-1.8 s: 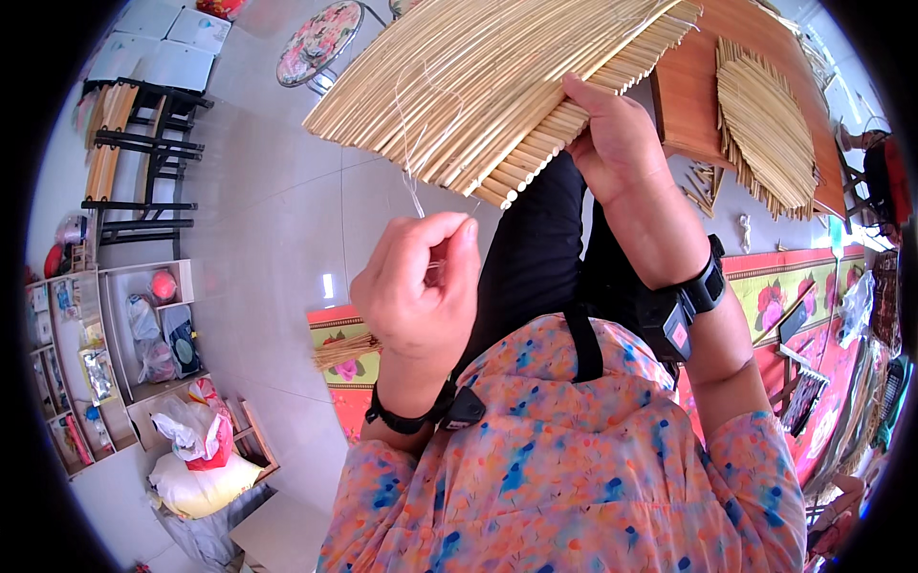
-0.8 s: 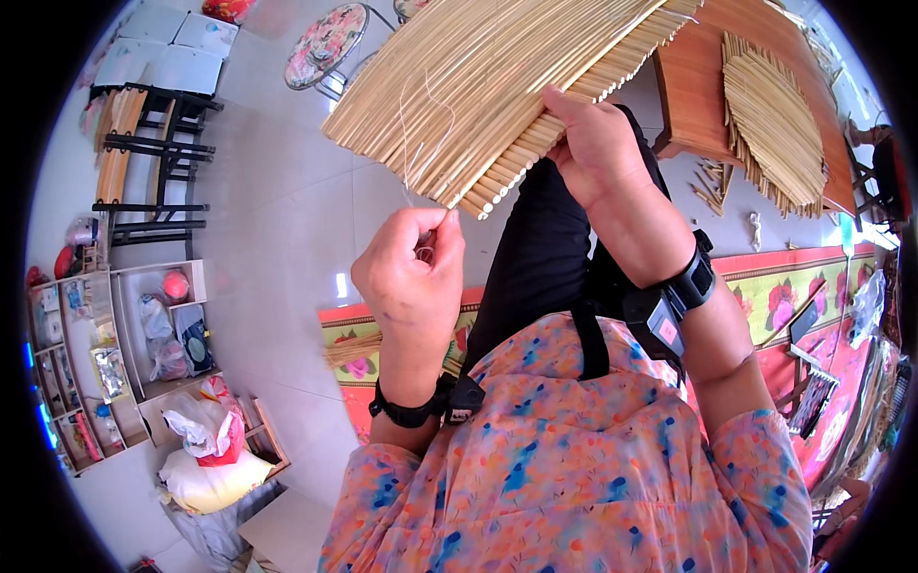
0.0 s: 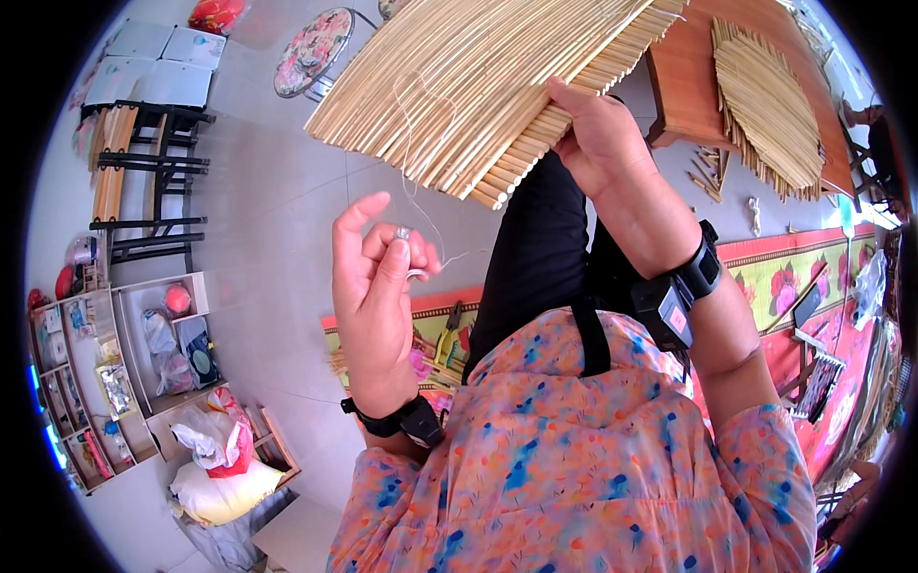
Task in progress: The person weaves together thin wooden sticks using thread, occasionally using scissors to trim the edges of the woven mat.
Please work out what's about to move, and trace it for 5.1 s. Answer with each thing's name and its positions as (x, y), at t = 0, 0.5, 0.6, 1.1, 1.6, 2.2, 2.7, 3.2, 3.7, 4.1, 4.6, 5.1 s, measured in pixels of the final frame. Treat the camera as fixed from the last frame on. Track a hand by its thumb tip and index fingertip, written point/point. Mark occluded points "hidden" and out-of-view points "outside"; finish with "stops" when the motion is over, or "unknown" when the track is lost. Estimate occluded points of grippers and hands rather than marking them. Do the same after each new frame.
needle with white thread: (413, 198) (413, 191) (414, 194) (412, 193) (417, 202) (417, 201) (415, 194) (415, 188) (418, 188) (413, 177) (416, 190) (414, 179)
left hand: (396, 232)/(389, 202) (374, 223)/(391, 223) (376, 222)/(396, 223) (402, 227)/(408, 207) (443, 239)/(445, 225) (445, 236)/(442, 221) (447, 232)/(449, 216) (418, 231)/(417, 216) (449, 221)/(451, 209) (447, 208)/(446, 203) (451, 224)/(451, 214) (450, 212)/(450, 206)
right hand: (547, 78)/(569, 69) (556, 80)/(549, 80) (555, 80)/(549, 81) (549, 85)/(570, 74) (552, 79)/(546, 80) (549, 75)/(544, 77) (554, 68)/(548, 70) (561, 69)/(555, 71) (557, 67)/(552, 69) (556, 69)/(552, 71) (557, 66)/(551, 69) (556, 77)/(567, 70)

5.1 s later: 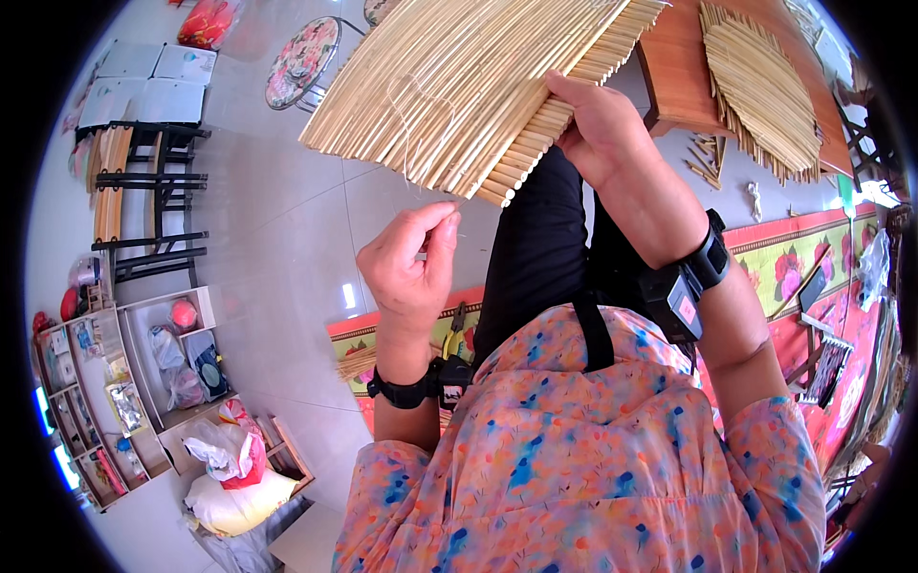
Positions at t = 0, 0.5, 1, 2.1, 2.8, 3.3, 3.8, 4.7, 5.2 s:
large rectangular woven stick mat: (473, 72) (475, 70) (478, 75) (473, 82) (473, 83) (517, 42) outside outside (501, 33)
left hand: (449, 214)/(448, 209) (456, 225)/(436, 220) (478, 208)/(489, 185) (465, 220)/(465, 217) (459, 227)/(458, 223) (439, 230)/(438, 222) (454, 155)/(445, 168) (417, 142)/(409, 150) (382, 193)/(384, 194)
right hand: (547, 72)/(559, 64) (558, 67)/(553, 68) (558, 74)/(549, 72) (553, 75)/(546, 74) (543, 80)/(548, 76) (523, 105)/(529, 100) (515, 62)/(510, 67) (489, 49)/(473, 47) (544, 67)/(539, 60)

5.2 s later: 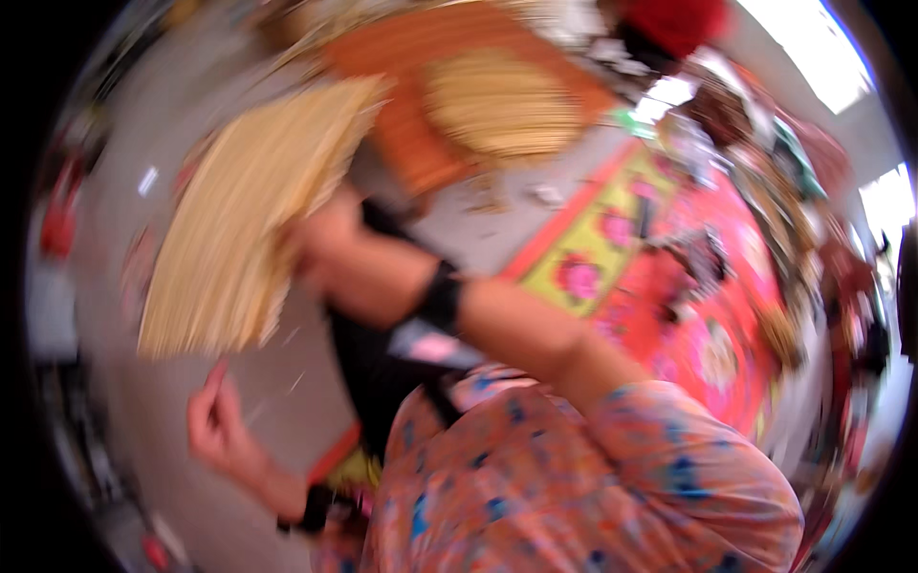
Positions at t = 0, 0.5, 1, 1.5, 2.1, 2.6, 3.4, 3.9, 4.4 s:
large rectangular woven stick mat: (251, 215) (227, 258) (219, 269) (222, 268) (221, 273) (215, 277) (229, 264) (281, 249) (289, 213)
needle with white thread: hidden (227, 350) (217, 333) (221, 333) (219, 336) (218, 336) (223, 338) (288, 380) (348, 317)
left hand: (222, 387)/(223, 386) (280, 360)/(272, 374) (281, 347)/(271, 363) (275, 354)/(268, 370) (280, 353)/(272, 368) (280, 357)/(270, 371) (278, 359)/(270, 370) (245, 391)/(244, 389) (317, 331)/(315, 328)
right hand: (289, 227)/(287, 220) (304, 207)/(302, 208) (302, 210)/(299, 212) stops

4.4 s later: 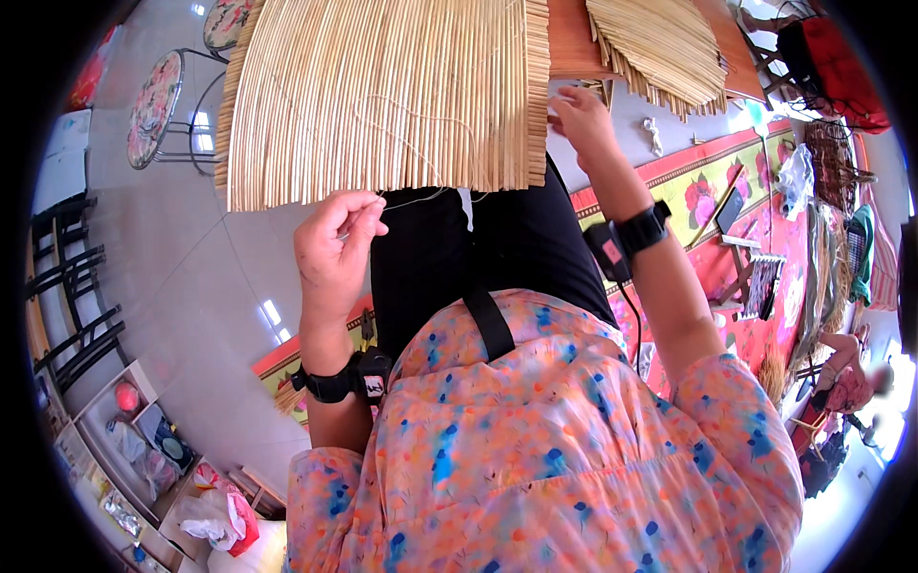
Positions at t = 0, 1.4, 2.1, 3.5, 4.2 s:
large rectangular woven stick mat: (387, 83) (387, 83) (387, 83) (387, 83) (391, 37)
needle with white thread: (423, 198) (480, 196) (428, 148) (308, 68) (300, 79)
left hand: (374, 205)/(373, 200) outside (467, 225)/(490, 210) (299, 150)/(295, 149) (331, 199)/(329, 199)
right hand: (548, 95)/(548, 91) (506, 171)/(481, 182) (456, 215)/(441, 216) (551, 151)/(554, 105) (546, 140)/(542, 91)

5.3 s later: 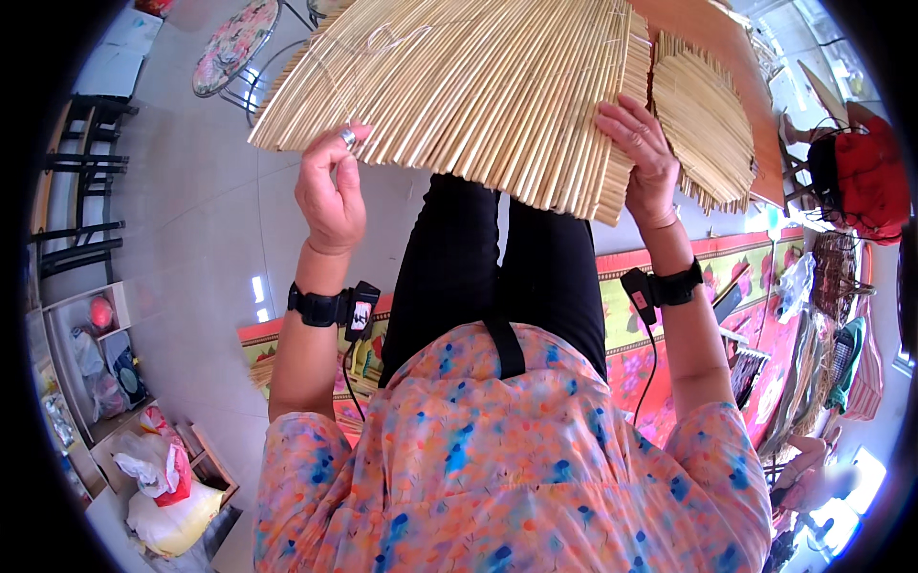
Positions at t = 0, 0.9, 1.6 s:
large rectangular woven stick mat: (466, 89) outside outside
left hand: (348, 151)/(347, 144) (234, 42)/(227, 44) unknown
right hand: (617, 141)/(596, 116) outside outside

